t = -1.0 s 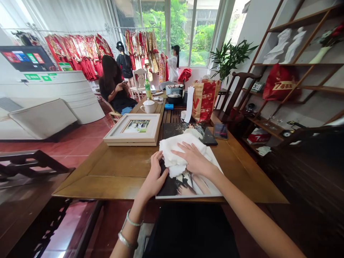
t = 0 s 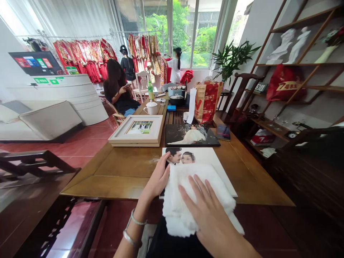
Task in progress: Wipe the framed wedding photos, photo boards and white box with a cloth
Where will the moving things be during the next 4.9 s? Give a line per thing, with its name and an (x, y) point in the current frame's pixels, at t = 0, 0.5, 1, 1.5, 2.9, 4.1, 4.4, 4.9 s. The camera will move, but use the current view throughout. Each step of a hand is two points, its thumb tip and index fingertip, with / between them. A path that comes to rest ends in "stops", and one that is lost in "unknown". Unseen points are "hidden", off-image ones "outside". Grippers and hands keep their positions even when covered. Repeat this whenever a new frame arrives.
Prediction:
white cloth: (196, 197) (198, 166) (192, 174) (196, 200) (206, 177) (206, 156) (224, 175) (202, 164)
left hand: (170, 165)/(171, 154) (170, 166)/(173, 155) (171, 167)/(173, 155) (171, 166)/(172, 154) (175, 172)/(174, 155) stops
right hand: (200, 217)/(179, 186) (198, 182)/(186, 162) (191, 189)/(181, 166) (202, 222)/(179, 190) (219, 197)/(191, 174) (212, 168)/(194, 153) (236, 197)/(208, 171) (209, 180)/(190, 160)

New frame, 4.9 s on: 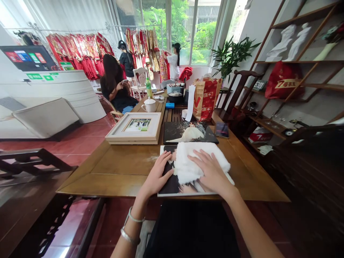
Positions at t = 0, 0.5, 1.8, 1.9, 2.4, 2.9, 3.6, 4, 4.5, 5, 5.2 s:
white cloth: (200, 162) (208, 188) (217, 176) (213, 166) (212, 157) (217, 170) (222, 184) (215, 168) (215, 177) (203, 155) (199, 150)
right hand: (207, 177)/(188, 158) (221, 211)/(190, 182) (228, 197)/(201, 172) (220, 182)/(199, 162) (219, 175)/(199, 156) (228, 189)/(202, 167) (236, 209)/(203, 179) (222, 185)/(201, 163) (222, 198)/(198, 171) (206, 169)/(191, 153) (203, 162)/(189, 148)

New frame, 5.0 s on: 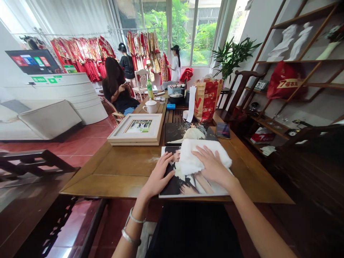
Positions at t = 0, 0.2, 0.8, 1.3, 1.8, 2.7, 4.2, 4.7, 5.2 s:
white cloth: (204, 156) (200, 151) (208, 184) (200, 160) (184, 151) (196, 163) (201, 153) (215, 181) (208, 152)
left hand: (174, 171)/(176, 157) (174, 171)/(176, 157) (173, 171)/(176, 157) (173, 168)/(174, 155) (172, 165)/(171, 151) (171, 165)/(172, 153) stops
right hand: (207, 170)/(192, 154) (204, 163)/(190, 148) (216, 207)/(189, 174) (206, 175)/(183, 157) (190, 165)/(170, 152) (190, 179)/(181, 159) (203, 168)/(188, 147) (224, 201)/(196, 170) (211, 166)/(194, 147)

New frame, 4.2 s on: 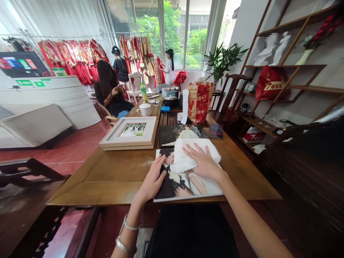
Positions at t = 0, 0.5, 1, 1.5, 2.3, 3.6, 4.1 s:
white cloth: (196, 154) (210, 182) (202, 153) (211, 174) (213, 192) (190, 154) (201, 192)
right hand: (198, 169)/(183, 149) (219, 201)/(191, 171) (205, 167)/(189, 149) (217, 192)/(192, 166) (226, 216)/(192, 182) (189, 168)/(178, 150) (210, 218)/(181, 182)

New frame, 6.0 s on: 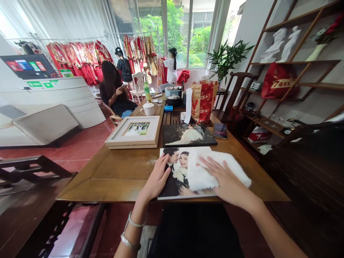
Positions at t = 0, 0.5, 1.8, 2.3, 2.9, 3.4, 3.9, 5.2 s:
white cloth: (217, 170) (199, 190) (211, 164) (212, 169) (202, 149) (213, 184) (195, 154) (207, 168)
right hand: (220, 189)/(196, 166) (213, 214)/(178, 185) (217, 180)/(192, 161) (218, 186)/(192, 165) (204, 162)/(188, 146) (225, 207)/(191, 179) (196, 170)/(180, 152) (218, 183)/(190, 168)

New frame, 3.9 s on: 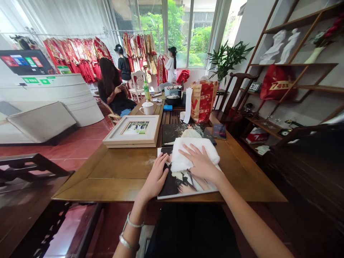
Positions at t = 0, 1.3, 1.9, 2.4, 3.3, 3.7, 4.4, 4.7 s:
white cloth: (194, 154) (206, 168) (190, 178) (214, 154) (235, 171) (234, 167) stops
white wedding photo board with yellow stand: (190, 170) (190, 170) (190, 170) (190, 170) (187, 169) (173, 177) (218, 146) (199, 156)
left hand: (168, 168)/(171, 156) (167, 168)/(171, 155) (166, 165)/(167, 153) (167, 165)/(167, 154) (168, 166)/(152, 152) (152, 164)/(138, 152) (144, 160)/(135, 150) (161, 165)/(158, 159)
right hand: (195, 170)/(179, 152) (217, 184)/(189, 168) (193, 201)/(168, 175) (214, 168)/(197, 152) (242, 183)/(230, 178) (209, 211)/(202, 176) (221, 172)/(230, 157) (218, 169)/(217, 158)

